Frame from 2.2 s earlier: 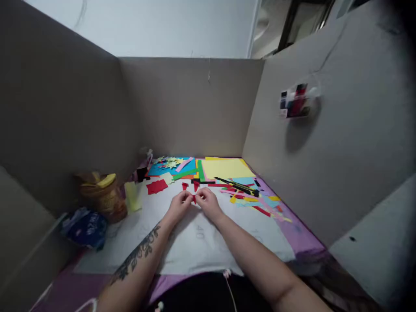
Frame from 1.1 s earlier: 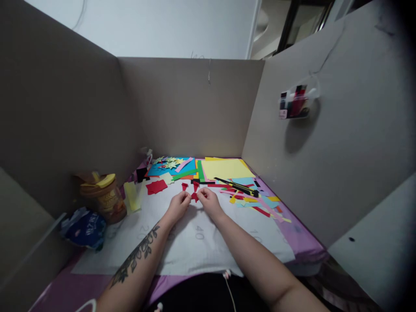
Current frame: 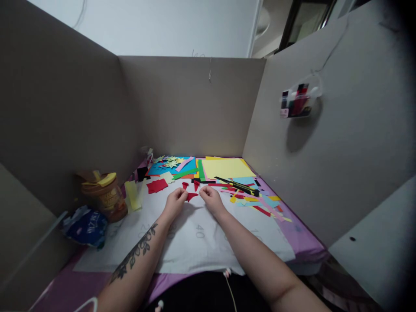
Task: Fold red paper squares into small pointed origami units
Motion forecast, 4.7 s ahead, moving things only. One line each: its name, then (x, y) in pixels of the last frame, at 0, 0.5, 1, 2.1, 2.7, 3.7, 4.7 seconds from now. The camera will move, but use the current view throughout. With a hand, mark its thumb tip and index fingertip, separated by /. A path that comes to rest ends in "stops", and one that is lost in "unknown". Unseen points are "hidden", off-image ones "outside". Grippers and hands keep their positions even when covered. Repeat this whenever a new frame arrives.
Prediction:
small folded red origami unit: (192, 197) (193, 201) (195, 199) (178, 184) hidden hidden (178, 184)
red paper square: (157, 185) (157, 185) (157, 185) (157, 185) (157, 185) (156, 180) (192, 197)
left hand: (188, 193)/(187, 198) (191, 197)/(192, 199) (188, 194)/(188, 195) (168, 198)/(171, 200) (171, 199)/(172, 200) (168, 197)/(171, 199) (184, 195)/(183, 198)
right hand: (201, 192)/(201, 195) (194, 199)/(194, 196) (196, 197)/(199, 199) (181, 184)/(178, 177) (171, 188)/(172, 185) (162, 176)/(163, 178) (200, 196)/(202, 197)

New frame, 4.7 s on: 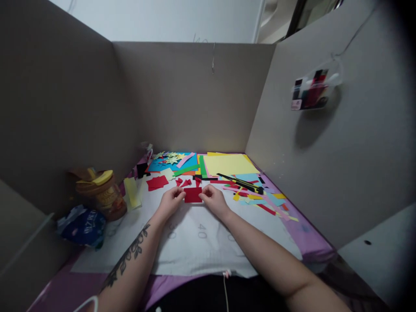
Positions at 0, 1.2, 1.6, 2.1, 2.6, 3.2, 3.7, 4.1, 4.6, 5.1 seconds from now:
red paper square: (193, 195) (193, 190) (195, 192) (191, 192) (193, 193) (187, 186) (188, 199) stops
black and yellow utility knife: (243, 183) (243, 183) (243, 183) (243, 183) (239, 181) (217, 178) (213, 190) (213, 193) stops
left hand: (185, 193)/(184, 197) (184, 192)/(184, 194) (184, 190)/(184, 185) (194, 198)/(194, 196) (185, 195)/(192, 198) (175, 184)/(182, 196) (183, 191)/(181, 186) (191, 208)/(190, 198) (192, 201)/(188, 198) (185, 199)/(192, 199)
right hand: (201, 194)/(204, 195) (202, 193)/(202, 196) (203, 191)/(205, 194) (206, 187)/(203, 188) (240, 185)/(243, 182) (224, 182)/(220, 174) (221, 191)/(215, 185) (221, 194)/(214, 189) stops

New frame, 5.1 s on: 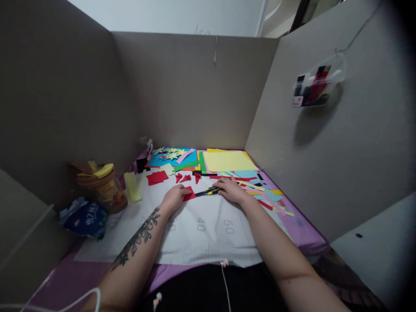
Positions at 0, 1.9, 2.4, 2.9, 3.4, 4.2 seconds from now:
black and yellow utility knife: (212, 191) (210, 195) (207, 197) (219, 178) (245, 183) (244, 182)
right hand: (220, 191)/(212, 187) (216, 197)/(209, 192) (214, 199)/(206, 194) (226, 184)/(220, 176) (225, 181)/(223, 176) (196, 190)/(193, 181)

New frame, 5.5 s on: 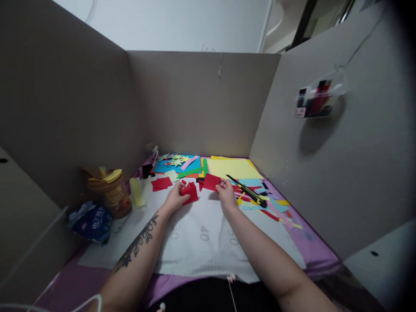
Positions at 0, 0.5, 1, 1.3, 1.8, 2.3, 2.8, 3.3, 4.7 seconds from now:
red paper square: (212, 182) (202, 189) (195, 194) (194, 190) (195, 190) (198, 190) stops
red paper square: (190, 193) (162, 190) stops
left hand: (188, 195)/(186, 187) (188, 188)/(186, 182) (189, 193)/(188, 187) (190, 193)/(187, 185) (189, 193)/(192, 190) (196, 195)/(196, 192) (198, 195)/(195, 194) stops
right hand: (216, 185)/(220, 181) (209, 190)/(211, 184) (207, 198)/(200, 190) (200, 200)/(195, 199) (203, 195)/(202, 195) (203, 192)/(206, 194) (205, 190)/(207, 194) (205, 189)/(208, 193) (206, 189)/(210, 192)

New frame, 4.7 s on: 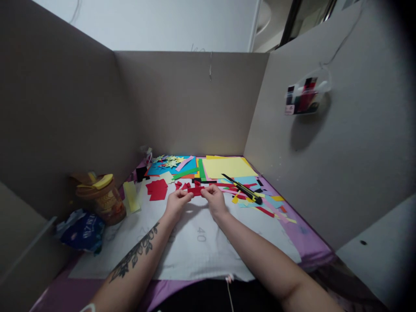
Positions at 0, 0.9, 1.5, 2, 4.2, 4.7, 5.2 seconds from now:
red paper square: (196, 192) (195, 192) (196, 192) (195, 192) (186, 185) stops
left hand: (193, 194)/(189, 198) (192, 193)/(188, 198) (192, 193)/(184, 194) (193, 196)/(186, 195) (186, 191)/(177, 190) stops

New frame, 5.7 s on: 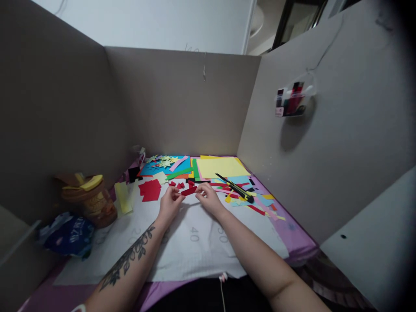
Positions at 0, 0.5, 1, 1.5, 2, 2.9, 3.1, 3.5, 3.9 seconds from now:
red paper square: (188, 191) (190, 194) (188, 199) stops
left hand: (184, 196)/(179, 193) (186, 196)/(182, 192) (182, 198)/(181, 196) (187, 205)/(193, 206) (186, 213)/(195, 212) (189, 211)/(196, 210) (190, 212)/(196, 212) stops
right hand: (198, 194)/(197, 193) (197, 197)/(194, 197) (191, 205)/(189, 205) (197, 206)/(195, 208) (198, 203)/(196, 205) stops

